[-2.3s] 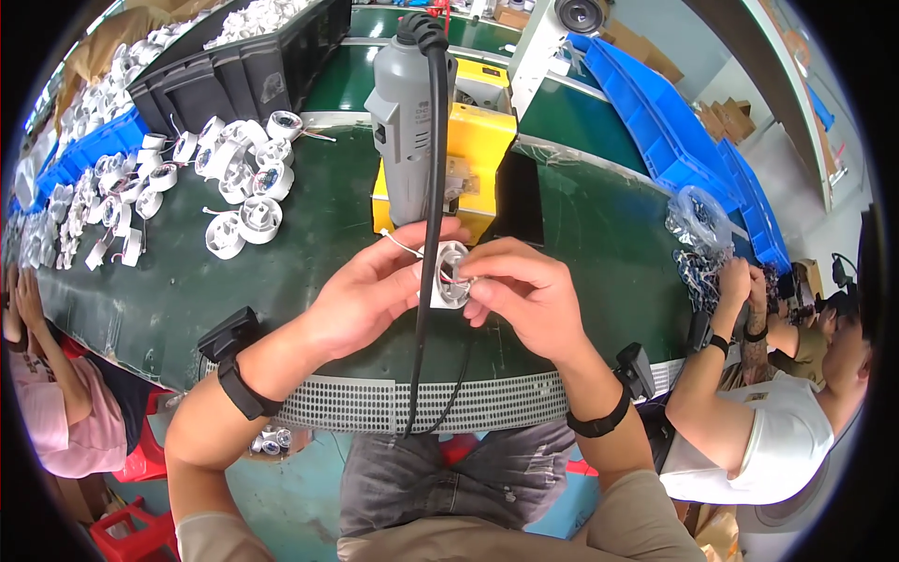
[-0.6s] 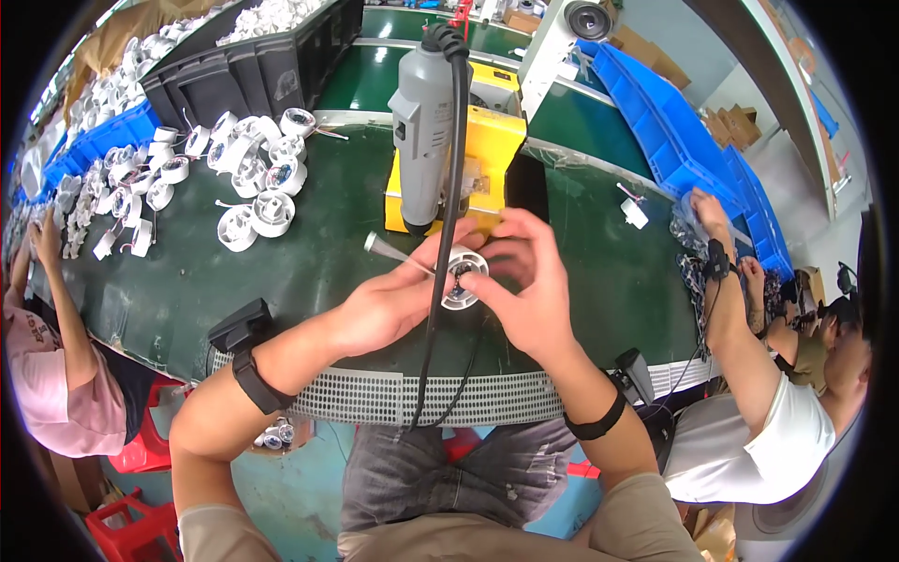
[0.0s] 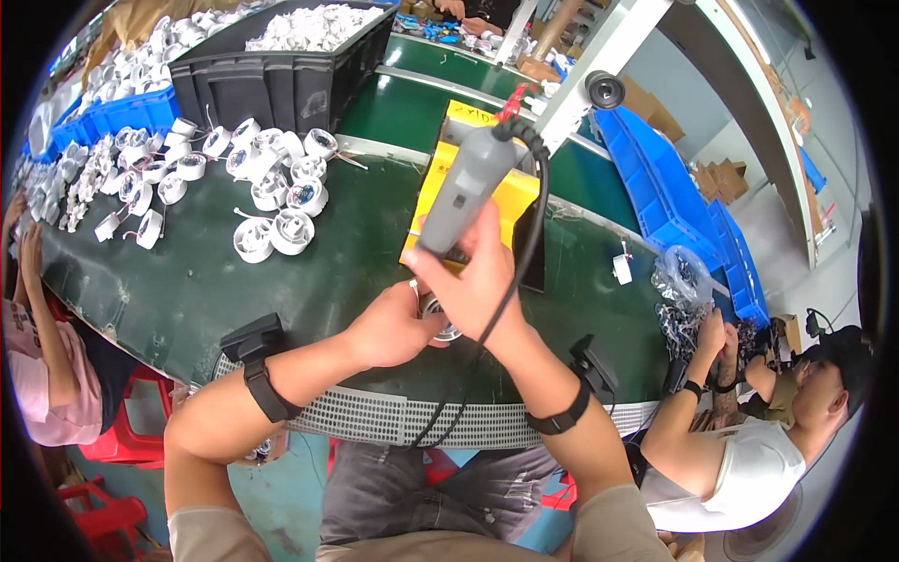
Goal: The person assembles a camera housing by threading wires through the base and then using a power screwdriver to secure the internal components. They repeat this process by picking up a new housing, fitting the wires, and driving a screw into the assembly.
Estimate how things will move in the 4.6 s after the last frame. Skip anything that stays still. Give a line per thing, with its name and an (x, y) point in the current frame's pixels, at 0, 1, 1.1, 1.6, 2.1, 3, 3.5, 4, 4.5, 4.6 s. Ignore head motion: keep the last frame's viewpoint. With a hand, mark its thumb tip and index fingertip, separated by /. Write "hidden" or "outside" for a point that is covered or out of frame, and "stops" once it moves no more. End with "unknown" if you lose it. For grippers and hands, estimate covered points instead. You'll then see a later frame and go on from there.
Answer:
gray electric screwdriver: (468, 190) (575, 174) (580, 186) (560, 223) (550, 219) (532, 211) (462, 181) stops
white round camera housing with wires: (440, 319) (436, 303) (435, 300) (434, 301) (432, 299) (424, 302) (287, 172) hidden hidden hidden
white round camera housing with wires: (622, 268) (622, 268) (622, 268) (622, 268) (622, 268) (622, 268) (615, 265) (450, 324) (424, 341) (416, 328)
left hand: (446, 319)/(452, 301) (440, 299)/(441, 286) (439, 295)/(440, 284) (436, 292)/(440, 284) (433, 287)/(438, 281) (431, 285)/(437, 281) (322, 219)/(318, 191) (444, 323)/(461, 290) (446, 308)/(458, 329) (432, 293)/(441, 317)
right hand: (417, 258)/(454, 207) (522, 168)/(544, 151) (528, 181)/(548, 161) (502, 228)/(521, 192) unknown

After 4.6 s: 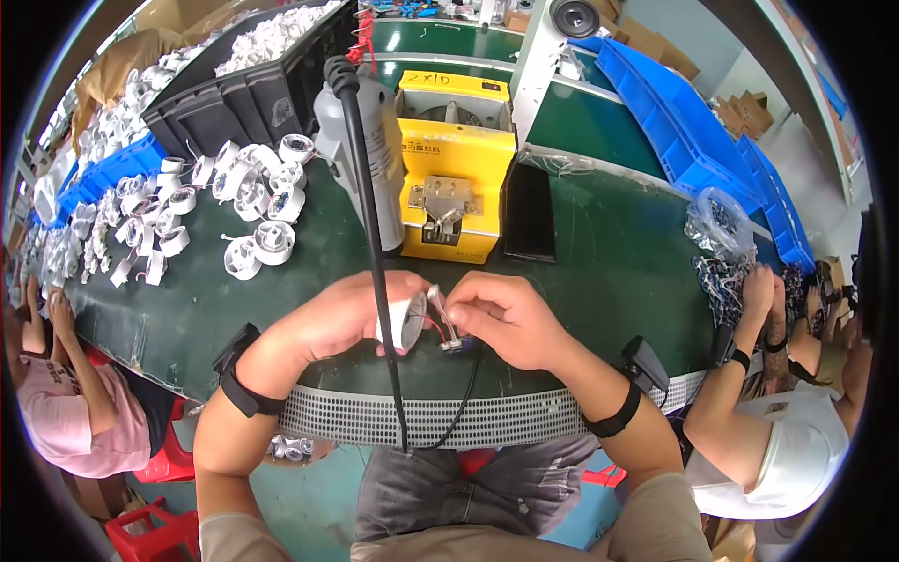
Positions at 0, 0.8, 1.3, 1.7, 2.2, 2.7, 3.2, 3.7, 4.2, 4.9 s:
gray electric screwdriver: (365, 160) (365, 160) (365, 160) (365, 160) (365, 160) (365, 160) (365, 160) (365, 160) (536, 96) (539, 97)
white round camera housing with wires: (403, 322) (421, 303) (428, 296) (426, 294) (443, 315) (443, 319) (453, 309) (443, 312) (443, 302) (434, 294)
left hand: (414, 282)/(434, 305) (412, 253)/(448, 277) (413, 257)/(448, 261) (413, 258)/(446, 257) (444, 320)/(451, 240) (452, 329)/(461, 277) (459, 321)/(461, 277) (448, 313)/(465, 288) (438, 296)/(455, 283) (434, 289)/(445, 276)
right hand: (456, 315)/(447, 321) (444, 307)/(458, 316) (473, 301)/(472, 277) (482, 307)/(479, 288) (468, 320)/(474, 300) (459, 333)/(470, 315) (461, 310)/(469, 268) (463, 239)/(482, 190) (491, 95)/(515, 60) (484, 107)/(492, 94)

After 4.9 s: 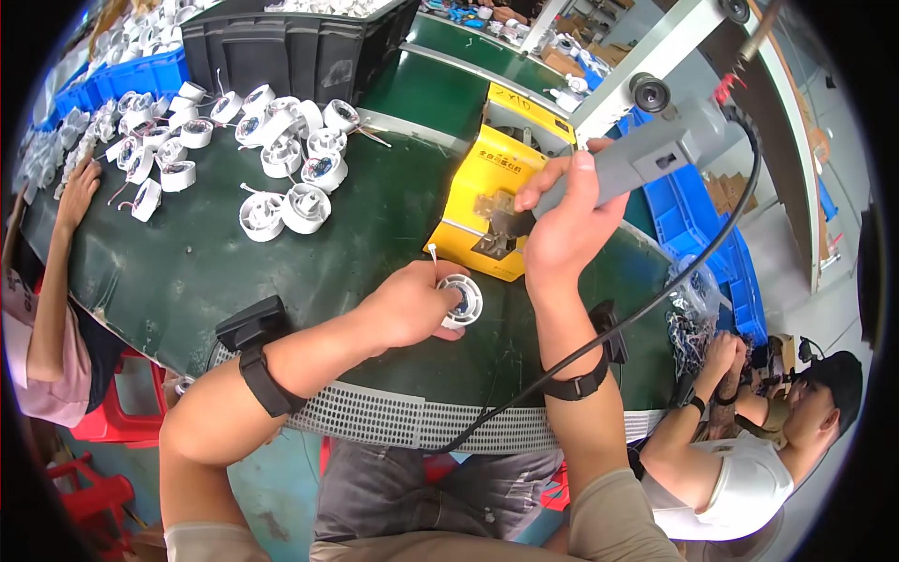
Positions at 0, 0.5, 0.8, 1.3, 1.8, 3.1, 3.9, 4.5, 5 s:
gray electric screwdriver: (632, 162) (613, 214) (599, 211) (592, 219) (493, 165) stops
white round camera housing with wires: (458, 299) (457, 292) (459, 293) (454, 293) (308, 141) hidden (310, 132) stops
white round camera housing with wires: hidden hidden hidden (644, 281) hidden (576, 316) (519, 323) (520, 305) (528, 319)
left hand: (460, 295)/(465, 284) (457, 285)/(467, 274) (458, 286)/(472, 281) (456, 286)/(470, 280) (339, 153)/(330, 96) (467, 342)/(487, 289) (470, 255)/(489, 311) (473, 261)/(494, 272) (513, 317)/(517, 281)
right hand: (588, 152)/(587, 140) (571, 208)/(565, 180) (554, 213)/(552, 184) (532, 239)/(531, 197) (663, 245)/(673, 253) (500, 310)/(481, 293) (493, 353)/(505, 354) (533, 319)/(542, 303) (497, 347)/(504, 322)

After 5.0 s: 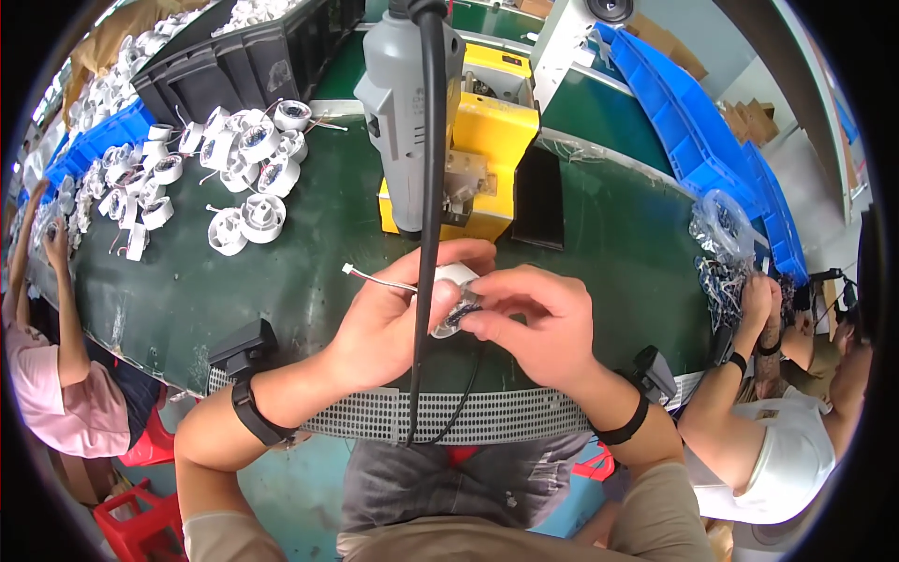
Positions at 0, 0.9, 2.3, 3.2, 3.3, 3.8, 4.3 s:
gray electric screwdriver: (412, 119) (412, 119) (581, 92) (545, 143) (538, 143) (504, 122) (400, 118)
white round camera housing with wires: (452, 299) (450, 297) (431, 263) (431, 264) (431, 265) (383, 245) hidden
left hand: (469, 292)/(483, 247) (469, 291)/(479, 255) (440, 253)/(455, 245) (440, 252)/(455, 243) (440, 254)/(455, 245) (365, 242)/(378, 224) (240, 158)/(225, 136)
right hand: (472, 325)/(475, 296) (494, 236)/(519, 174) (547, 99)/(539, 65) (506, 178)/(507, 118) (500, 184)/(501, 120) (482, 204)/(506, 129) (622, 198)/(653, 198)

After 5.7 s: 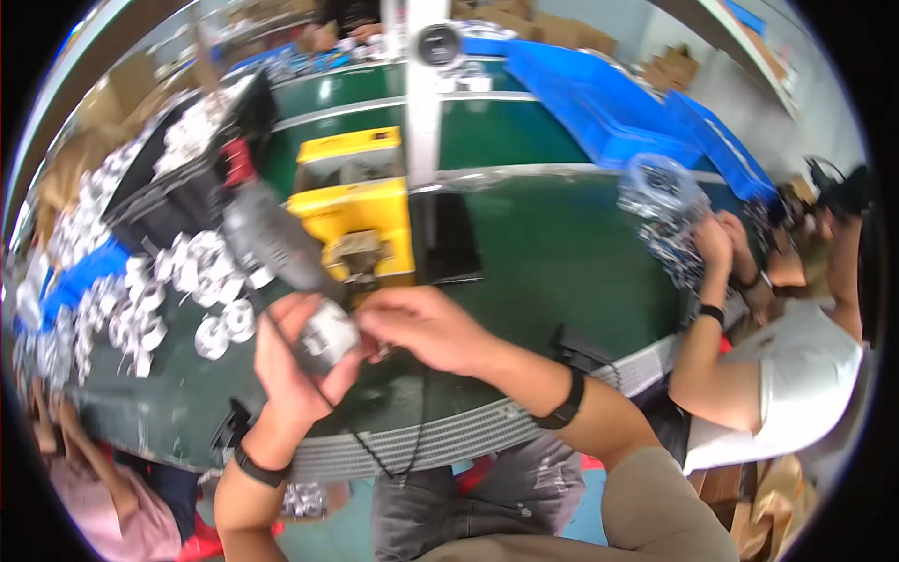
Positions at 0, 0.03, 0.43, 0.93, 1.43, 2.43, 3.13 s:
white round camera housing with wires: (327, 337) (330, 332) (353, 363) (347, 350) (342, 345) (351, 339) (384, 328)
left hand: (353, 351)/(307, 301) (360, 347)/(311, 298) (332, 340)/(359, 312) (317, 302)/(368, 325) (292, 305)/(362, 312) (333, 340)/(345, 282) (376, 337)/(377, 293)
right hand: (361, 319)/(350, 331) (368, 314)/(356, 327) (380, 333)/(376, 339) (384, 353)/(389, 347) (368, 339)/(375, 329) (368, 355)/(366, 334) (378, 286)/(374, 262)

